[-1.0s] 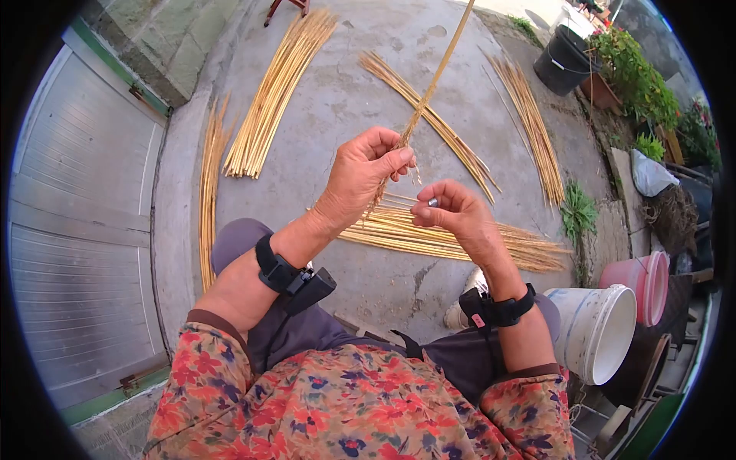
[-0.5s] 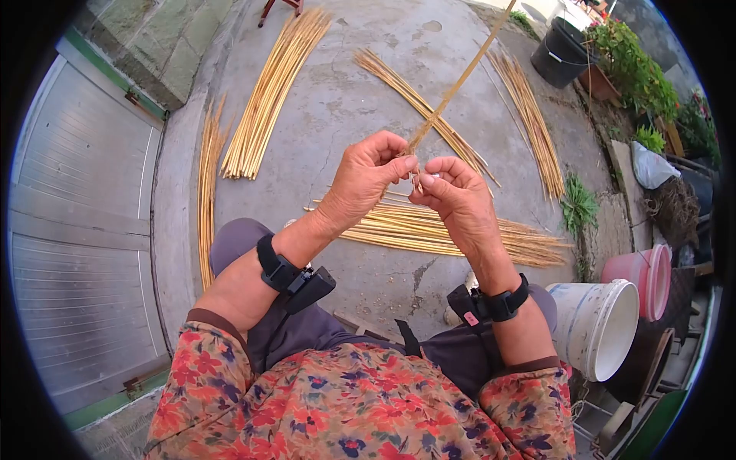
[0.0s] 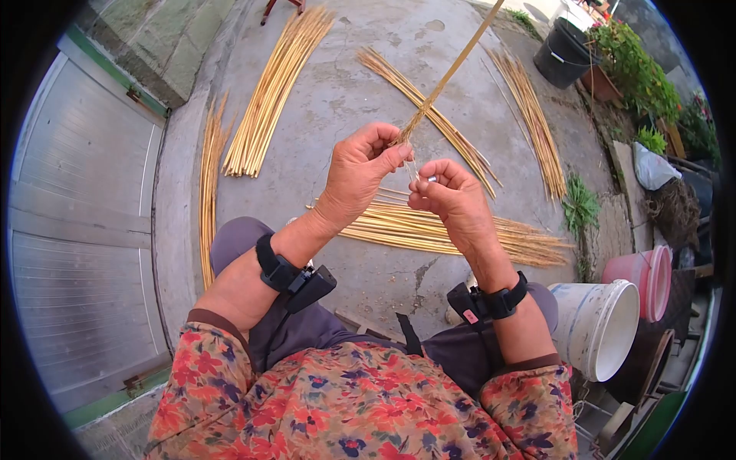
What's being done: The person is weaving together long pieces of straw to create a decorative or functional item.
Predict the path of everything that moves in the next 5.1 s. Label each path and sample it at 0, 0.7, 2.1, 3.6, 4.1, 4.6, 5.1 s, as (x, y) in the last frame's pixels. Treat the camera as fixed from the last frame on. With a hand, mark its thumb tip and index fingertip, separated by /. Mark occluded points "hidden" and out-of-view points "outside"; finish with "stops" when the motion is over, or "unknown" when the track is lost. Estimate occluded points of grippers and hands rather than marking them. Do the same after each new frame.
long straw stalk with seed head: (427, 106) (430, 108) (462, 135) (423, 109) (421, 110) (432, 116) (382, 96)
left hand: (405, 146)/(404, 142) (413, 153)/(410, 150) (421, 174)/(417, 167) (405, 152)/(406, 150) (402, 154)/(403, 151) (406, 160)/(408, 157) (376, 132)/(380, 133)
right hand: (421, 182)/(421, 176) (424, 175)/(428, 165) (421, 183)/(424, 175) (423, 181)/(425, 169) (432, 174)/(432, 164) (424, 180)/(424, 171) (404, 234)/(405, 225)

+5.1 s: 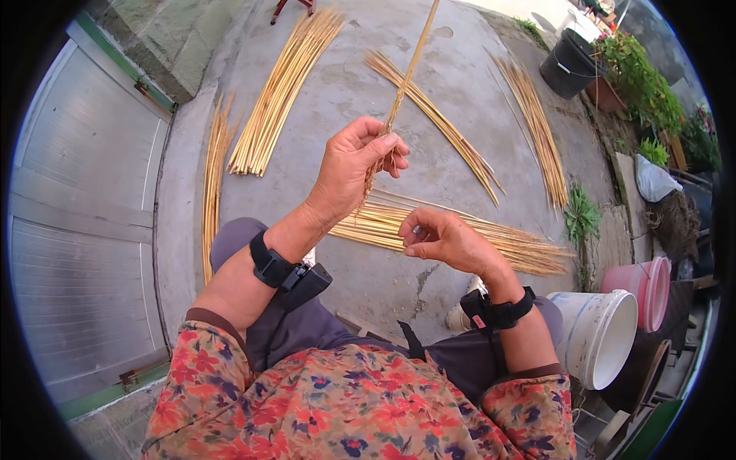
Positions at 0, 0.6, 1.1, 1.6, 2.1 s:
long straw stalk with seed head: (398, 101) (472, 160) (486, 168) stops
left hand: (391, 136)/(394, 137) (428, 183)/(434, 199) (419, 199)/(427, 205) (423, 206)/(427, 212) (415, 206)/(415, 210)
right hand: (413, 238)/(414, 229) (458, 167)/(443, 168) (475, 176)/(461, 170) (473, 176)/(459, 175) (467, 180)/(454, 177)

